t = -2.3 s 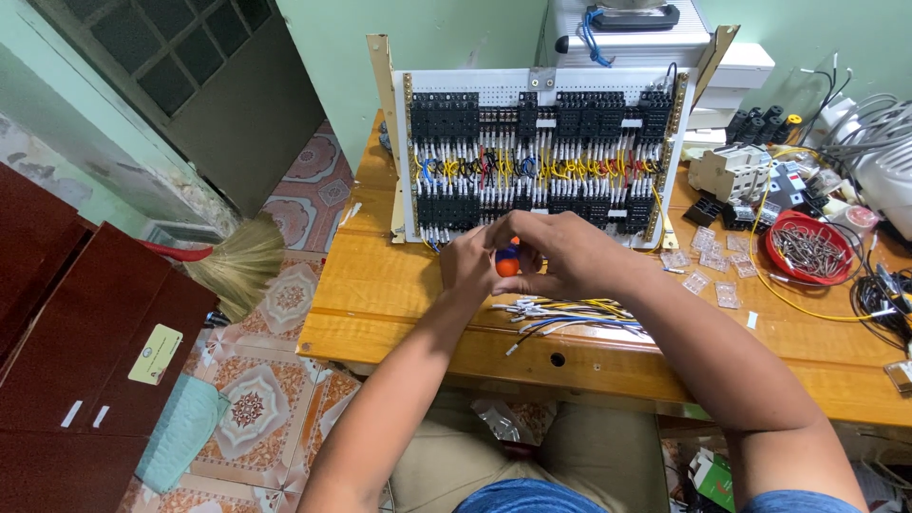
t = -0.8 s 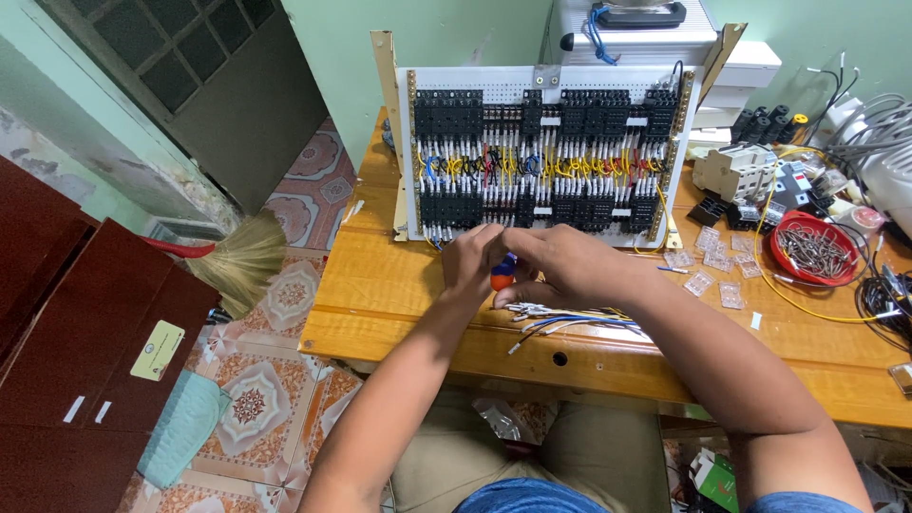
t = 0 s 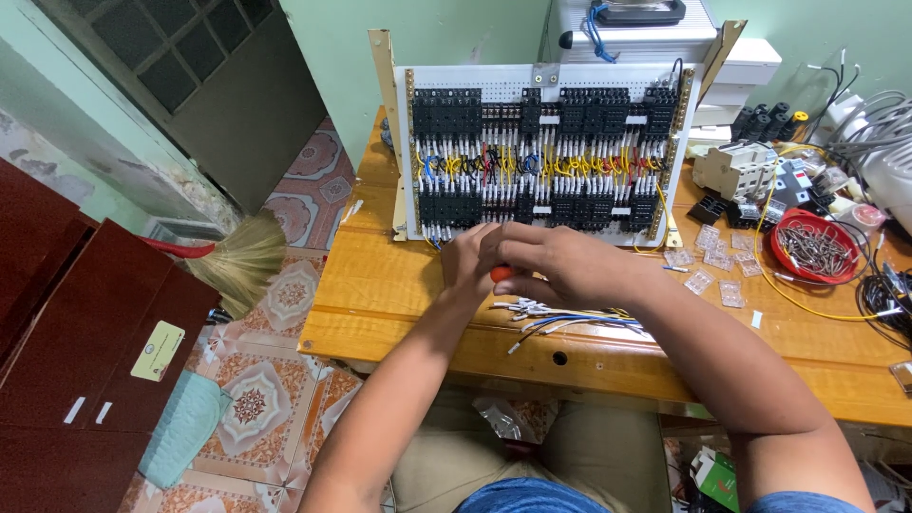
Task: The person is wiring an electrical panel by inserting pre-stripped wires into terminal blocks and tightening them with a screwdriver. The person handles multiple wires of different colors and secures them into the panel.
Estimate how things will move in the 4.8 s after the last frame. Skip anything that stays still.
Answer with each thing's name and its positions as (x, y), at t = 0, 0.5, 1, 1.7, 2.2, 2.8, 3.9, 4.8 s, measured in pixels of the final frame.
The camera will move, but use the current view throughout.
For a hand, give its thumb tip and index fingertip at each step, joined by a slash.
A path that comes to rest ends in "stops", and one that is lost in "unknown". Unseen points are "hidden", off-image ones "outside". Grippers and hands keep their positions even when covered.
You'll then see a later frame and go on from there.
orange and blue screwdriver: (502, 269) (508, 265) hidden hidden (602, 265) (716, 323) stops
left hand: (514, 269)/(505, 257) (502, 258)/(505, 253) (504, 244)/(499, 243) (493, 252)/(488, 260) (438, 230)/(439, 244) (449, 241)/(413, 214) (450, 241)/(443, 246) (477, 243)/(471, 255)
right hand: (494, 288)/(486, 268) (500, 284)/(486, 268) (503, 255)/(514, 252) (506, 255)/(509, 252) (625, 247)/(642, 251) (779, 320)/(768, 336) (775, 315)/(755, 324) (775, 314)/(756, 321)

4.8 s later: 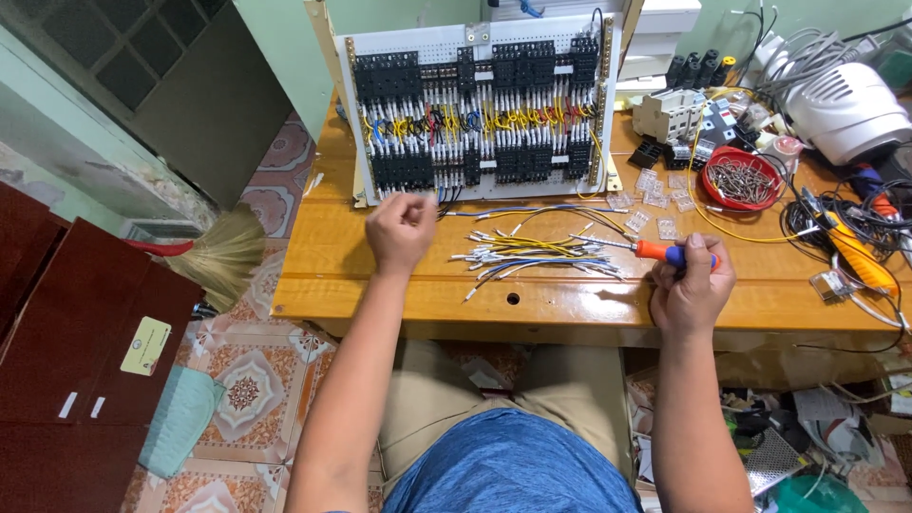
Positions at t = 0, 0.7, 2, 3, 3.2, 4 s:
orange and blue screwdriver: (650, 249) (646, 251) (633, 242) (528, 203) (491, 183) (503, 191)
yellow wire with white ends: hidden hidden (546, 220) (415, 218) (421, 220) (421, 230)
left hand: (432, 198)/(427, 210) (510, 244)/(510, 241) (541, 222)/(536, 203) (415, 177)/(423, 168) (425, 188)/(434, 178) (450, 196)/(449, 196)
right hand: (697, 234)/(683, 243) (691, 235)/(678, 244) (672, 240)/(665, 238) (505, 149)/(502, 138) (443, 155)/(442, 137) (460, 173)/(462, 173)

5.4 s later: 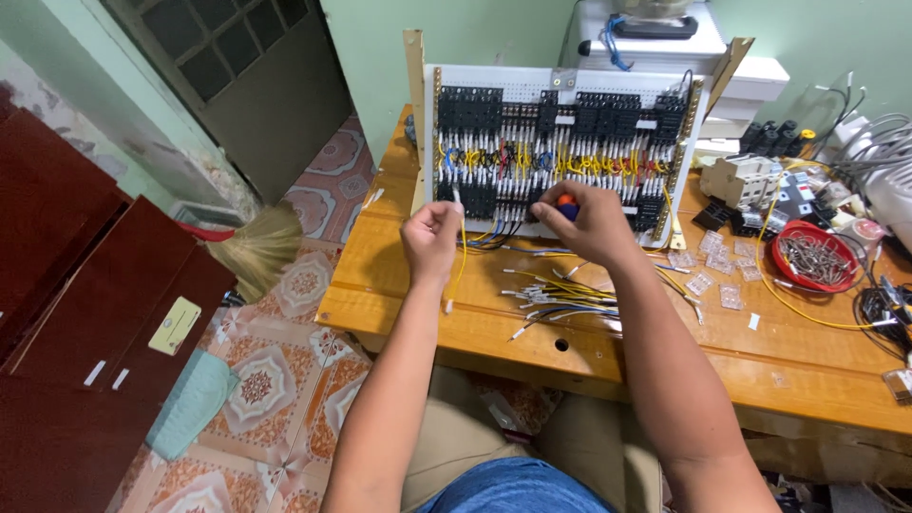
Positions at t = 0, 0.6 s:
yellow wire with white ends: (463, 251) (481, 282)
left hand: (459, 208)/(459, 205) (467, 241)/(469, 249)
right hand: (538, 216)/(543, 208) (574, 207)/(558, 186)

